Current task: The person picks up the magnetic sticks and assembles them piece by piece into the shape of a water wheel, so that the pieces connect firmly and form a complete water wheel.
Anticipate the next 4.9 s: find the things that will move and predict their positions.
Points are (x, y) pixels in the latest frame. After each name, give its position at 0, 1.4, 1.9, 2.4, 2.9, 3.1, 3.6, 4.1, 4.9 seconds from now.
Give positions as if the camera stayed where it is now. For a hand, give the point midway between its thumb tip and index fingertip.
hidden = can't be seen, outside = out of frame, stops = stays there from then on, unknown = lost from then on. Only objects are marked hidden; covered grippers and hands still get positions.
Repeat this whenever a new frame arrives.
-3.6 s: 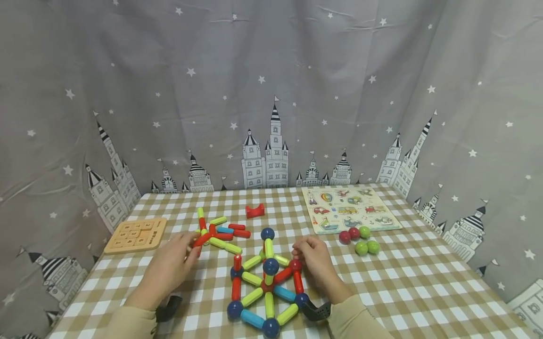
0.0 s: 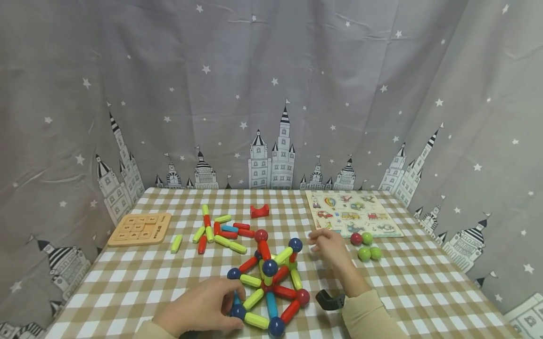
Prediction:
red magnetic stick: (264, 250) (264, 250) (264, 250) (264, 250) (264, 250) (264, 250) (264, 250) (264, 250) (282, 259)
red magnetic stick: (202, 245) (202, 245) (202, 245) (202, 249) (228, 244) (252, 258) (258, 260) (257, 259) (265, 252)
red magnetic ball: (261, 236) (261, 236) (261, 236) (261, 236) (261, 236) (261, 236) (261, 236) (261, 236) (295, 250)
lime green magnetic stick: (238, 248) (241, 244) (243, 259) (292, 258) stops
left hand: (235, 311) (232, 249) (235, 261) (198, 252) (220, 242) (242, 256) (247, 259) (233, 296) (231, 311)
right hand: (300, 237) (286, 270) (285, 269) (285, 269) (286, 269) (286, 269) (286, 269) (287, 269) (296, 265)

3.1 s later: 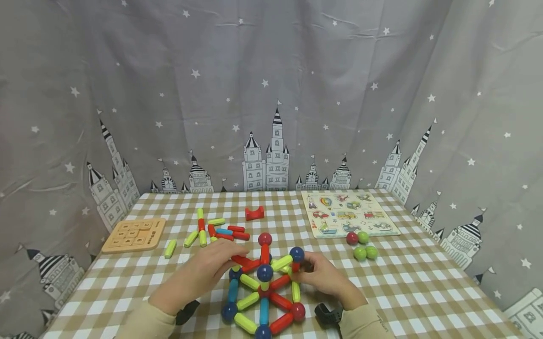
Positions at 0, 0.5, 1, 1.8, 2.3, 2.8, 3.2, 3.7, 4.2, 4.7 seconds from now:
red magnetic stick: (265, 254) (265, 254) (265, 254) (274, 261) (278, 275) stops
red magnetic stick: (242, 261) (250, 263) (248, 261) (258, 254) (273, 258) stops
red magnetic ball: (264, 239) (264, 239) (264, 239) (288, 252) (298, 279) stops
green magnetic ball: (360, 253) (360, 253) (360, 253) (360, 253) (354, 248) (348, 243) (290, 247) stops
left hand: (233, 259) (239, 261) (224, 299) (223, 314) (221, 284) (219, 285) (219, 285) (222, 286) (224, 317) (210, 257)
right hand: (280, 271) (280, 271) (281, 271) (290, 267) unknown

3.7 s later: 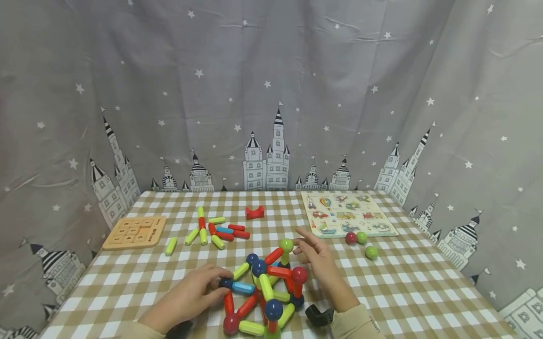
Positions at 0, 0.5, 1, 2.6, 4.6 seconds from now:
lime green magnetic stick: (218, 242) (218, 242) (219, 241) (255, 248) hidden
left hand: (223, 284) (225, 314) (211, 255) (202, 234) (220, 311)
right hand: (285, 239) (275, 264) stops

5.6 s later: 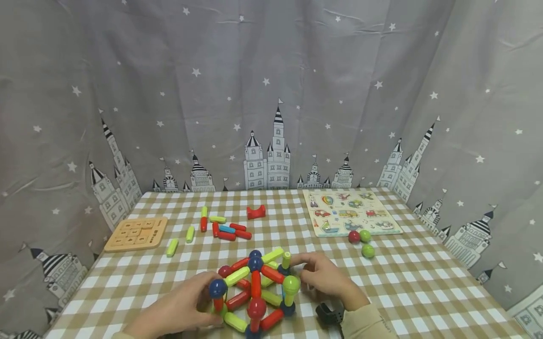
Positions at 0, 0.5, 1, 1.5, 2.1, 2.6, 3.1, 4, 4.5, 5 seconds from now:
magnetic stick-and-ball wheel structure: (256, 291) (253, 295) (253, 295) (253, 295) (254, 295) (256, 292) (257, 273) (258, 273) stops
red magnetic stick: (256, 284) (243, 285) (243, 285) (243, 285) (243, 285) (246, 283) (248, 264) (249, 264) (250, 270) (251, 268)
red magnetic stick: (273, 274) (263, 287) (263, 287) (263, 287) (263, 287) (266, 284) (266, 264) (267, 263) (268, 270) (270, 267)
red magnetic ball: (256, 308) (228, 305) (228, 305) (228, 305) (228, 305) (232, 304) (237, 281) (238, 282) (238, 289) (241, 287)
lime green magnetic stick: (286, 260) (293, 285) (293, 285) (293, 285) hidden hidden hidden hidden hidden hidden
lime green magnetic stick: (272, 255) (276, 270) (276, 270) (276, 270) (276, 270) (278, 266) (277, 249) stops
green magnetic ball: (291, 284) (271, 309) (271, 309) (271, 309) (271, 309) (275, 304) (275, 280) (276, 281) (277, 288) (280, 284)
green magnetic ball: (367, 250) (360, 248) (352, 246) (296, 272) (297, 273) (297, 268) (295, 249) stops
left hand: (215, 299) (208, 288) (209, 287) (209, 286) (213, 286) (218, 285) (219, 273) (220, 270) (224, 272) (226, 271)

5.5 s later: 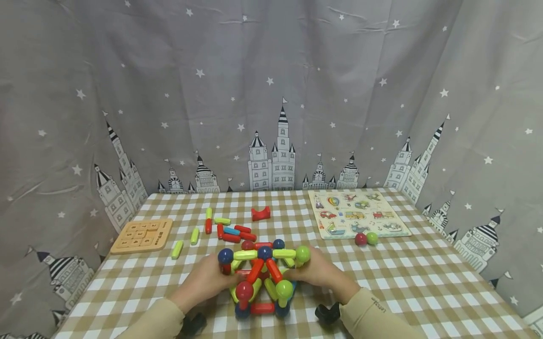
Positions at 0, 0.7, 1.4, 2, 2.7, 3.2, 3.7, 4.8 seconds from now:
magnetic stick-and-ball wheel structure: (264, 276) (263, 264) (264, 268) (264, 279) (264, 296) (266, 297) (265, 297) (266, 290)
red magnetic stick: (255, 270) (254, 279) (254, 291) (253, 311) hidden hidden hidden hidden
red magnetic stick: (274, 270) (273, 279) (274, 290) (275, 309) (279, 334) (278, 333) (278, 332) (279, 323)
red magnetic ball: (244, 291) (243, 301) (243, 312) (244, 328) outside outside outside (247, 334)
lime green magnetic stick: (284, 253) (285, 258) (286, 270) (288, 290) (291, 320) (291, 319) (291, 319) (291, 310)
green magnetic ball: (284, 289) (283, 301) (284, 311) (284, 328) outside (286, 338) (286, 338) (288, 330)
green magnetic ball: (303, 253) (305, 259) (308, 270) (310, 289) (314, 318) (313, 318) (314, 317) (313, 308)
left hand: (230, 269) (228, 254) (225, 256) (226, 259) (223, 276) (225, 297) unknown
right hand: (277, 270) (276, 249) (277, 248) (278, 254) (278, 271) (286, 279) (279, 326) (273, 308)

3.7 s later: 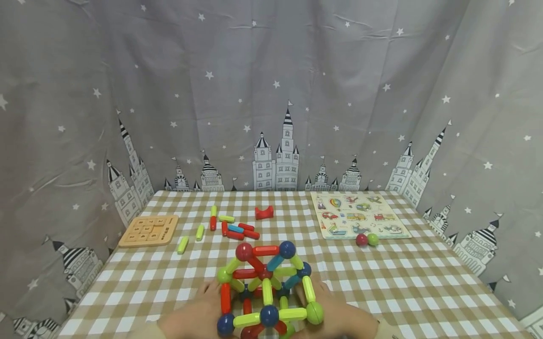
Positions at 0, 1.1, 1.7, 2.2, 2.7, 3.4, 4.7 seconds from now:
magnetic stick-and-ball wheel structure: (268, 292) (269, 285) (268, 283) stops
red magnetic stick: (280, 326) (281, 318) stops
red magnetic ball: (249, 334) (250, 327) stops
lime green magnetic stick: (182, 244) (182, 244) (182, 244) (182, 244) (182, 244) (184, 243) (228, 323)
right hand: (281, 320) (275, 303) (301, 282) (293, 268) stops

